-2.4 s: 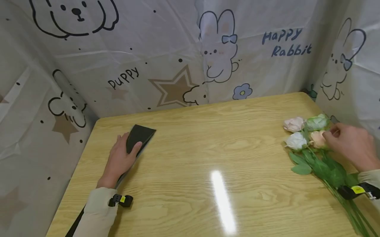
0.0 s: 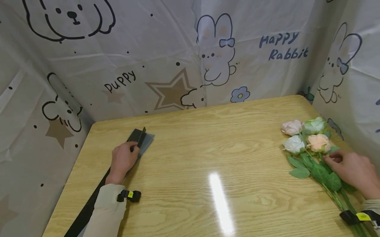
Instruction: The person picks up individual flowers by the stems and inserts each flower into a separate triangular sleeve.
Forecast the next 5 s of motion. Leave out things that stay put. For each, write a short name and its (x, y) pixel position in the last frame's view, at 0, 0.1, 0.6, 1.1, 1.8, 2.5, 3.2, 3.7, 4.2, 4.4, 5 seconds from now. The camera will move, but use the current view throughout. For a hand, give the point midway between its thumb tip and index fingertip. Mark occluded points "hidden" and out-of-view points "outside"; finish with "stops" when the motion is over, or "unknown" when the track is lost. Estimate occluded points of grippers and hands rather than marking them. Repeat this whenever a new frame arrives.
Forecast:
black triangular flower sleeve: (103, 182) (103, 182) (105, 182) (108, 181) (109, 178) (112, 177) (113, 176) (117, 176) (132, 173) (138, 174) (161, 176)
peach rose: (319, 143) (319, 143) (319, 144) (319, 143) (318, 133) (315, 137) (314, 142) stops
left hand: (135, 144) (135, 143) (135, 141) (137, 139) (139, 138) (144, 139) (145, 138) (149, 136) (166, 141) (172, 143) (199, 149)
right hand: (320, 156) (318, 155) (312, 159) (313, 158) (317, 149) (315, 153) (307, 145) (272, 131) (234, 136) (224, 142) (220, 145)

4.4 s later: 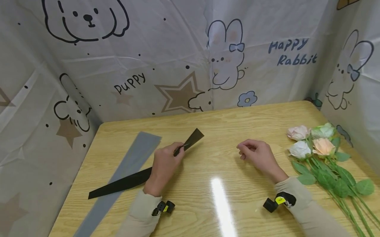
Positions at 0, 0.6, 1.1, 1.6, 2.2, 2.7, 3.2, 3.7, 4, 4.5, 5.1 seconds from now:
black triangular flower sleeve: (146, 174) (169, 178) (174, 184) (176, 184) (175, 181) (175, 180) (174, 181) (172, 183) (173, 183) (173, 182) (177, 182)
left hand: (180, 145) (207, 151) (219, 166) (226, 159) (224, 156) (223, 156) (222, 156) (221, 156) (224, 158) (225, 158) (229, 161)
right hand: (232, 145) (228, 148) (227, 152) (226, 153) (223, 158) (223, 157) (224, 156) (226, 156) (225, 156) (224, 158) (221, 159)

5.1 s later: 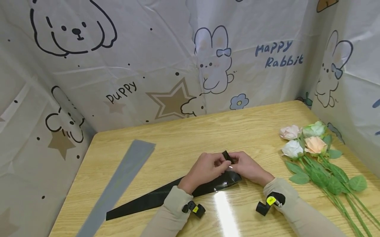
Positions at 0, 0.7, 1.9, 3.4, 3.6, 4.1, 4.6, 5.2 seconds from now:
black triangular flower sleeve: (171, 188) (173, 184) (175, 179) (176, 175) stops
left hand: (222, 164) (222, 162) (222, 154) (218, 151) stops
right hand: (215, 163) (216, 161) (220, 157) (277, 129) (286, 133) (299, 152) (295, 161) (290, 162)

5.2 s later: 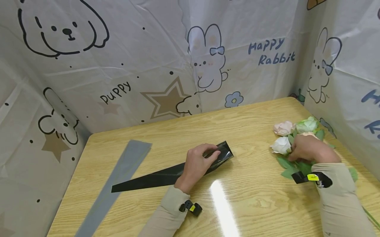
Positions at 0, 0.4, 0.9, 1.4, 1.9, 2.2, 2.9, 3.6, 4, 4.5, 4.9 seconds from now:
white rose: (281, 146) (279, 138) (282, 122) (297, 103) (311, 98) (318, 95) (319, 91) (343, 90) (325, 93) (332, 93) (323, 96)
right hand: (284, 157) (282, 148) (280, 132) (294, 117) (307, 112) (309, 110) (298, 107) (306, 99) (295, 104) (298, 103) (292, 107)

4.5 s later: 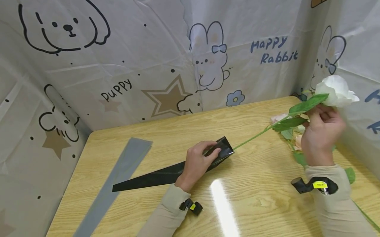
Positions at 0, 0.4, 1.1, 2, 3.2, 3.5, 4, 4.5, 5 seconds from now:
black triangular flower sleeve: (173, 174) (174, 175) (175, 176) (175, 176) (175, 178) (176, 178) (175, 177) (175, 181) (174, 182)
white rose: (335, 92) (327, 96) (292, 104) (267, 114) (255, 122) (256, 121) (255, 122) (246, 127) (238, 132)
right hand: (301, 102) (294, 107) (267, 114) (249, 125) (236, 131) (238, 131) (237, 133) (229, 137) (223, 142)

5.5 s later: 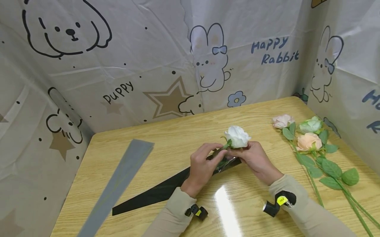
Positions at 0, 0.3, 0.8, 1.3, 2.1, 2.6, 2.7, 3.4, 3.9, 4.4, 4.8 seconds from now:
black triangular flower sleeve: (176, 183) (175, 183) (173, 182) (172, 183) (173, 184) (170, 188) (170, 188) (168, 189) (165, 189) (162, 186) (162, 185)
white rose: (237, 138) (236, 136) (235, 135) (233, 134) (236, 140) (234, 142) (233, 142) (233, 142) (230, 139) (229, 138) (226, 140)
left hand: (220, 149) (218, 147) (211, 142) (211, 142) (217, 147) (214, 143) (213, 143) (214, 146) (208, 141) (205, 139) (205, 138)
right hand: (221, 147) (223, 148) (230, 146) (218, 160) (214, 154) (213, 160) (213, 161) (211, 159) (219, 152) (230, 138) (228, 140)

